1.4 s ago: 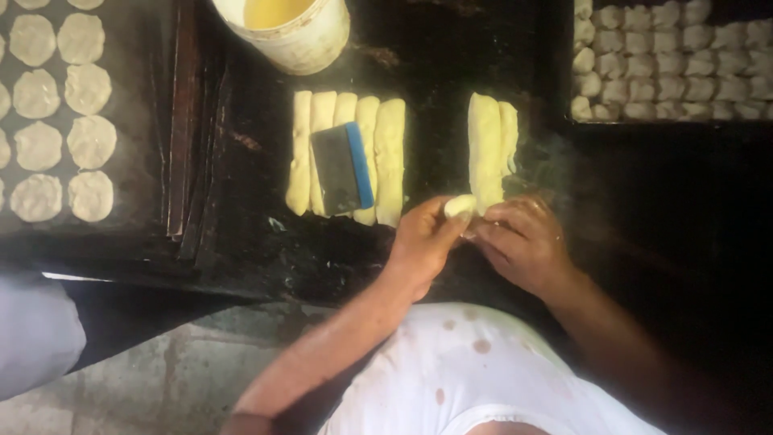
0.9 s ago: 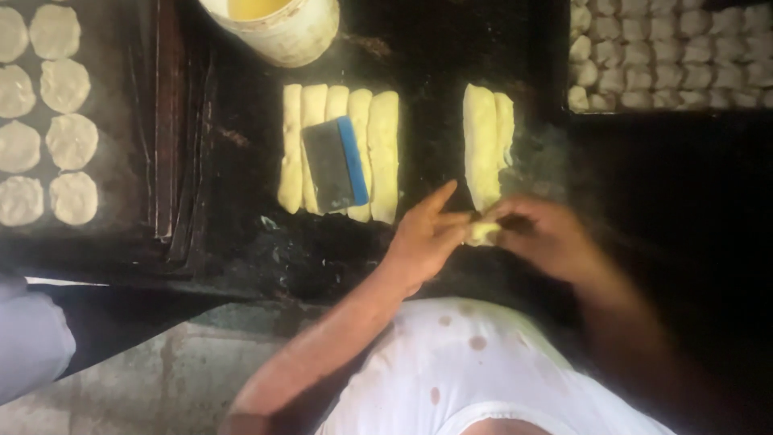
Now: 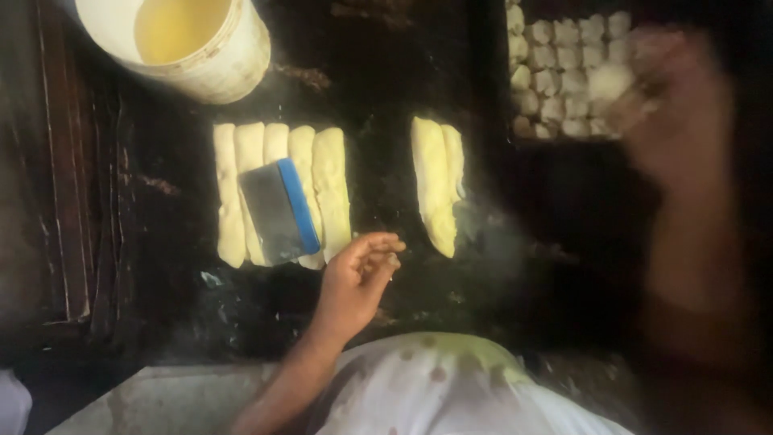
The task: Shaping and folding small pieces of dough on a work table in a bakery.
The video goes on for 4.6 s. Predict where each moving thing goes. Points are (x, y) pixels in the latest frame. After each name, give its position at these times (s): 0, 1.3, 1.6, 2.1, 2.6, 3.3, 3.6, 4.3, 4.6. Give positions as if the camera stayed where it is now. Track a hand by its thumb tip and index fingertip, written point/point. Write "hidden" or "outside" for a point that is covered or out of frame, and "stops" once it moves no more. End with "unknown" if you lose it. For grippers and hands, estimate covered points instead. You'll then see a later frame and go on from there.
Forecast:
long dough strip: (332, 193) (332, 193) (341, 217) (442, 336) (457, 311) (494, 304) (468, 296) (456, 312) (456, 311)
left hand: (393, 260)/(394, 240) (375, 271)/(372, 254) (360, 302)/(356, 284) (393, 332)/(397, 302) (355, 309)/(359, 299) (388, 291)/(378, 281) (386, 294)/(383, 278) (389, 301)/(387, 283) (392, 290)/(384, 264)
right hand: (615, 102)/(635, 62) (443, 78)/(436, 67) (347, 168)/(343, 138) (502, 310)/(483, 288) (553, 273)/(550, 264) (609, 262)/(615, 240) (561, 278)/(569, 249) (459, 300)/(475, 267) (427, 311)/(440, 277)

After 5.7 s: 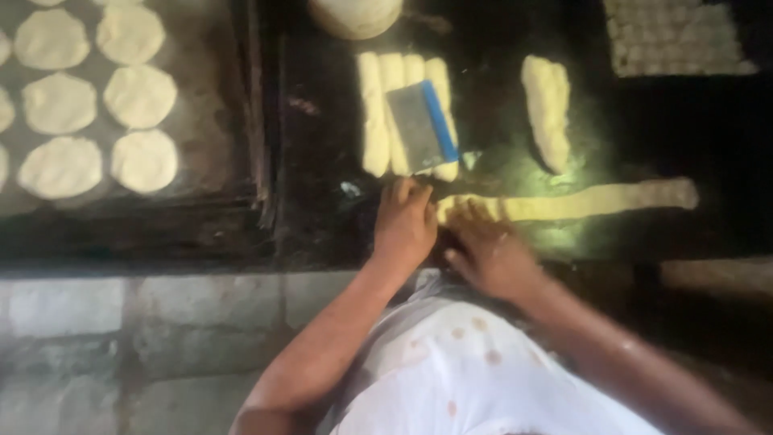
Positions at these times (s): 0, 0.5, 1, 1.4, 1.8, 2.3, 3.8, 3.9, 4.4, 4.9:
metal dough scraper with blue handle: (422, 126) (422, 126) (429, 114) (501, 212) (529, 221) (596, 205) (550, 105) (505, 104) (452, 92) (452, 92)
small dough piece: hidden hidden hidden hidden (451, 210) (451, 210) (451, 210) (451, 210) (448, 213) (458, 228)
left hand: (430, 210)/(429, 194) (424, 219)/(424, 185) (446, 236)/(438, 205) (438, 239)/(436, 219) (436, 235)/(432, 211) (429, 222)/(426, 205) (434, 210)/(433, 200) (434, 210)/(432, 199) (432, 207)/(430, 188) (454, 213)/(468, 209)
right hand: (449, 250)/(450, 209) (446, 169)/(444, 150) (431, 104)/(462, 66) (510, 191)/(530, 153) (526, 195)/(542, 173) (607, 179)/(615, 166) (570, 79)/(576, 66) (539, 75)/(548, 62) (465, 213)/(468, 203) (463, 247)/(468, 224)

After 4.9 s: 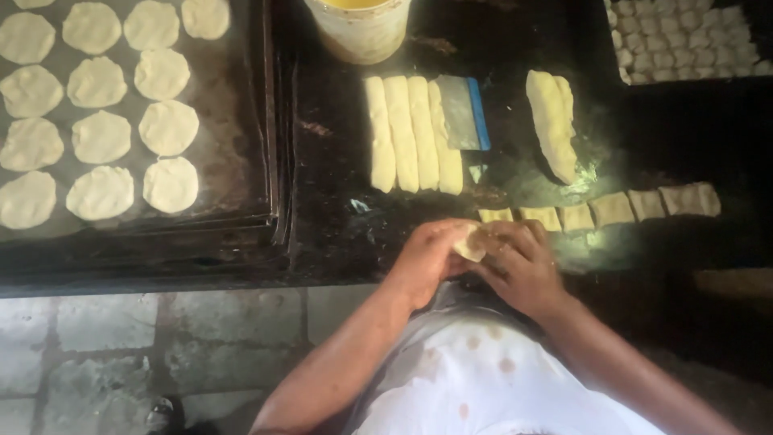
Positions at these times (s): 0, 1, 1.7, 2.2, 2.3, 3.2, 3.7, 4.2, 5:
small dough piece: (470, 244) (479, 235) (488, 255) (606, 168) (597, 172) hidden hidden hidden hidden
small dough piece: (495, 216) (495, 216) (495, 216) (495, 216) (495, 216) (495, 216) (495, 216) (495, 216) (504, 237)
left hand: (463, 231)/(479, 226) (475, 246)/(484, 233) (487, 245)/(484, 219) (496, 223)/(501, 206) (495, 221)/(498, 207) (465, 190)/(467, 182) (460, 184)/(460, 174) (458, 182)/(454, 172) (495, 242)/(491, 230)
right hand: (474, 264)/(477, 241) (492, 263)/(487, 247) (508, 252)/(500, 236) (629, 172)/(628, 166) (638, 169)/(634, 163) outside/(771, 20) (717, 18)/(714, 16) (714, 11)/(707, 2) (606, 131)/(599, 119)

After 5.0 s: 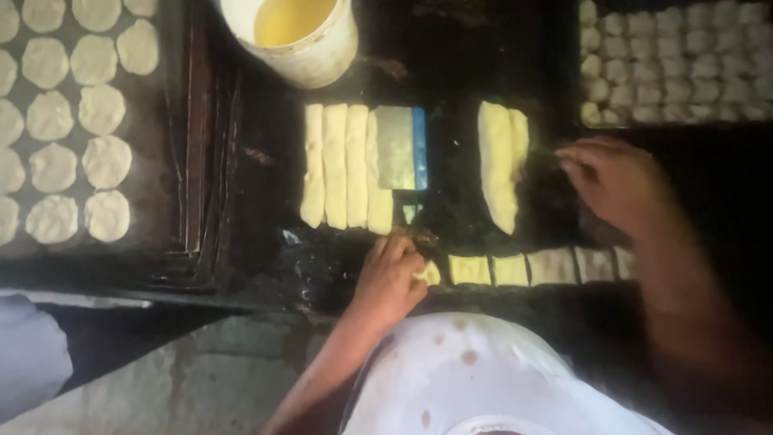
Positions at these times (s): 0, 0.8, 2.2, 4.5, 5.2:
small dough piece: (428, 274) (399, 272) (346, 246) (442, 212) (404, 233)
left hand: (420, 278)/(416, 266) (396, 275)/(389, 268) (346, 251)/(341, 241) (443, 220)/(436, 206) (410, 241)/(414, 227)
right hand: (559, 167)/(557, 152) (521, 178)/(517, 181) (377, 301)/(368, 296) unknown

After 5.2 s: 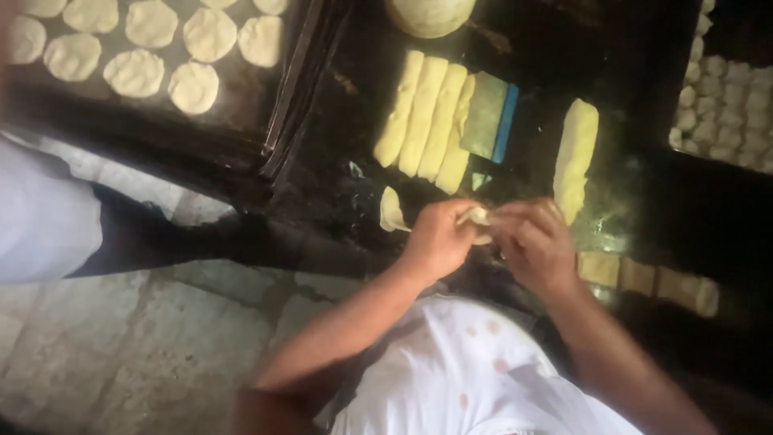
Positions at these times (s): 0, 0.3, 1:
small dough piece: (476, 217) (481, 222) (498, 235)
left hand: (482, 226)/(487, 214) (475, 213)/(482, 205) (477, 230)/(465, 232)
right hand: (492, 226)/(496, 211) (488, 241)/(488, 226) (536, 247)/(529, 239)

